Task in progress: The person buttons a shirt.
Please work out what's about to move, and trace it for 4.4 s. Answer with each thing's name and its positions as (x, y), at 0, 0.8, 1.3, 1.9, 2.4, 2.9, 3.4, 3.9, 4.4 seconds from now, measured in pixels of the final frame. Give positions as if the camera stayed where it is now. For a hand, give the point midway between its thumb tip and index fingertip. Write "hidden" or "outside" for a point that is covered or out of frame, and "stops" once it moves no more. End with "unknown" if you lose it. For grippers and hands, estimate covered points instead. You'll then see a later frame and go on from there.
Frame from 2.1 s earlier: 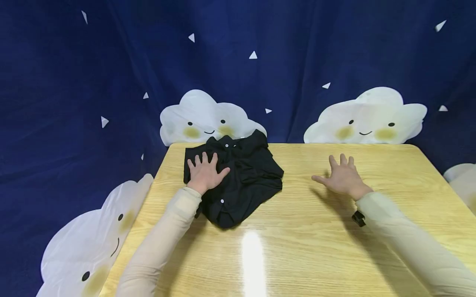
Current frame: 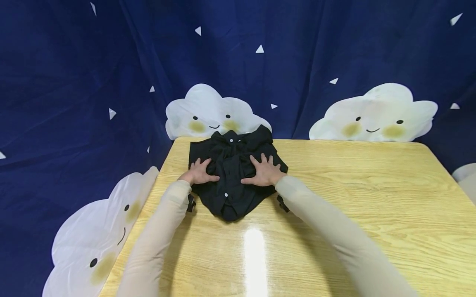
black button-up shirt: (237, 171) (237, 171) (241, 173) (249, 175) (256, 178) (262, 179) (269, 180) (275, 181) (281, 182)
left hand: (216, 168) (220, 170) (225, 173) (233, 174) (240, 176) unknown

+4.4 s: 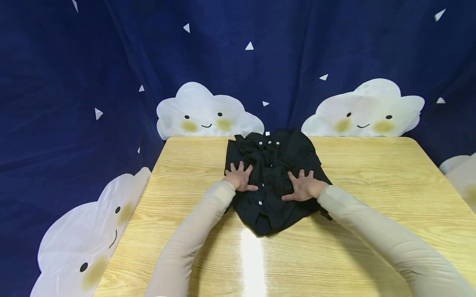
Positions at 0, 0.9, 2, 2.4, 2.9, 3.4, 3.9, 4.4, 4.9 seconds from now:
black button-up shirt: (274, 180) (280, 182) (279, 183) (277, 184) (277, 185) (278, 188) (279, 192) (279, 194) (280, 197)
right hand: (288, 184) (299, 168) (305, 175) (307, 175) (307, 182) (309, 183) (310, 186) (309, 175) (312, 178)

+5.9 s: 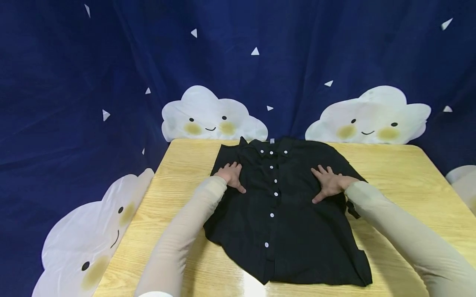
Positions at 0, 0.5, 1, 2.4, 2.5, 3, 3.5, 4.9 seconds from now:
left hand: (245, 177) (245, 179) (247, 177) (242, 171) (242, 170) (247, 163) (250, 168) (249, 190)
right hand: (312, 184) (316, 185) (313, 188) (315, 178) (315, 177) (314, 167) (315, 168) (314, 191)

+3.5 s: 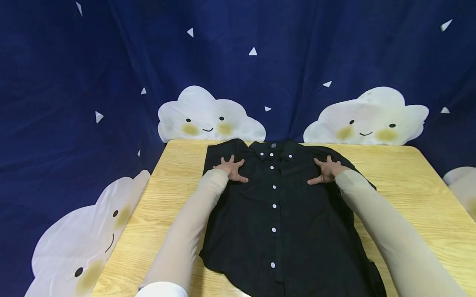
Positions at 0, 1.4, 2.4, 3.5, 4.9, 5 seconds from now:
left hand: (248, 169) (247, 192) (237, 217) (233, 237) (249, 198) (251, 195)
right hand: (313, 170) (312, 193) (319, 216) (333, 244) (325, 208) (323, 203)

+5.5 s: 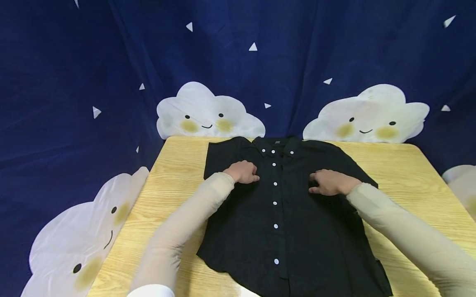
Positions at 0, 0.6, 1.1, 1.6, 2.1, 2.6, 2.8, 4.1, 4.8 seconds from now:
left hand: (257, 179) (268, 165) (273, 153) (274, 153) (275, 155) (275, 155) (275, 154) (276, 158) (277, 159)
right hand: (311, 186) (296, 169) (290, 157) (286, 158) (287, 156) (289, 153) (289, 152) (279, 157) (280, 159)

